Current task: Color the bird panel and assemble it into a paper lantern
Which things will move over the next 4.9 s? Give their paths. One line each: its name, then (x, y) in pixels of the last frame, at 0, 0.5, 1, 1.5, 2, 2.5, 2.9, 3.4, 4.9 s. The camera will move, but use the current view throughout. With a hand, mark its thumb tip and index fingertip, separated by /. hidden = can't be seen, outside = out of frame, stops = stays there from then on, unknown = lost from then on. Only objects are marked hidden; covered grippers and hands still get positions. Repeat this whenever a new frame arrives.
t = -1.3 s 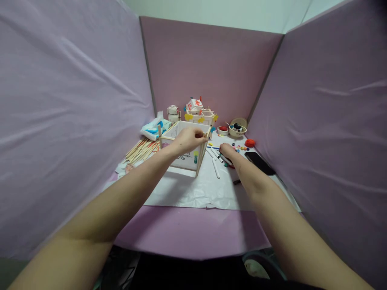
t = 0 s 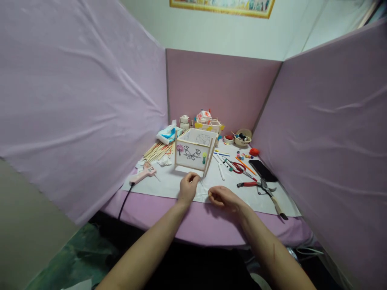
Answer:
thin pale rubber band: (204, 187) (215, 161) (208, 144) (211, 145) (214, 145) (217, 147) hidden hidden (211, 147)
left hand: (200, 178)/(200, 182) (206, 161)/(206, 158) (207, 146)/(210, 145) (213, 141)/(215, 139) (212, 141)/(215, 142) (212, 141)/(213, 144) (212, 143)/(213, 145) (210, 139)/(214, 134) (208, 147)/(209, 144)
right hand: (209, 194)/(210, 198) (220, 159)/(221, 155) (209, 145)/(210, 138) (209, 148)/(209, 143) (212, 151)/(216, 149) (224, 150)/(223, 148) (212, 140)/(215, 134) (209, 143)/(209, 144) (216, 144)/(214, 142)

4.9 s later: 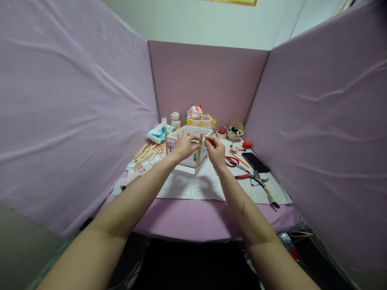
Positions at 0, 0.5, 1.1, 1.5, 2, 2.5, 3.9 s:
left hand: (200, 144)/(200, 140) (200, 141)/(200, 141) (191, 140)/(191, 136) (171, 158)/(168, 153) (178, 164)/(176, 163) (179, 165)/(178, 162) (192, 150)/(190, 146)
right hand: (206, 140)/(205, 138) (201, 140)/(204, 141) (207, 143)/(208, 140) (198, 162)/(203, 160) (206, 159)/(208, 159) (207, 165)/(209, 165) (216, 142)/(217, 144)

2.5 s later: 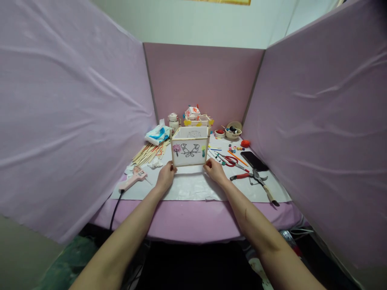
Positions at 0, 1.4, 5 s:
left hand: (178, 167)/(177, 164) (189, 151)/(187, 147) (210, 142)/(208, 145)
right hand: (206, 166)/(207, 165) (214, 142)/(214, 144) unknown

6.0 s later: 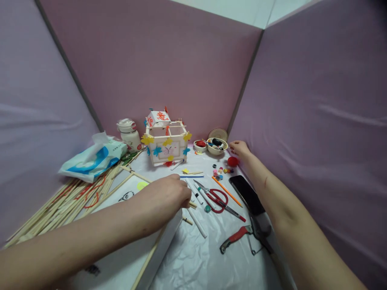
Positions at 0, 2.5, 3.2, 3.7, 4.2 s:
paper lantern with stick frame and drawn panels: (127, 226) (137, 235) (137, 240) (134, 242) (128, 247)
black elastic band: hidden hidden (221, 287) (193, 208) (190, 203)
left hand: (184, 199)/(181, 211) (192, 199)/(185, 202) (190, 200)/(183, 203) (181, 204)/(183, 201) (185, 206)/(184, 205)

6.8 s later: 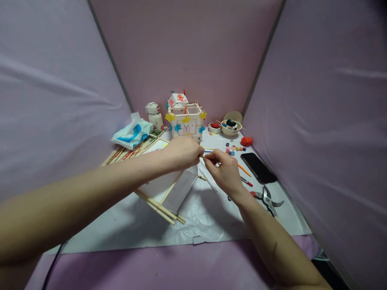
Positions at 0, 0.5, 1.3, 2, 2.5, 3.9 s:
left hand: (197, 157)/(196, 159) (192, 149)/(194, 151) (191, 150)/(194, 151) (191, 150)/(194, 151) (190, 149)/(194, 151) (196, 168)/(201, 147)
right hand: (207, 159)/(206, 163) (204, 157)/(204, 157) (198, 157)/(198, 151) (199, 157)/(201, 155) (197, 156)/(199, 153) (196, 152)/(197, 155)

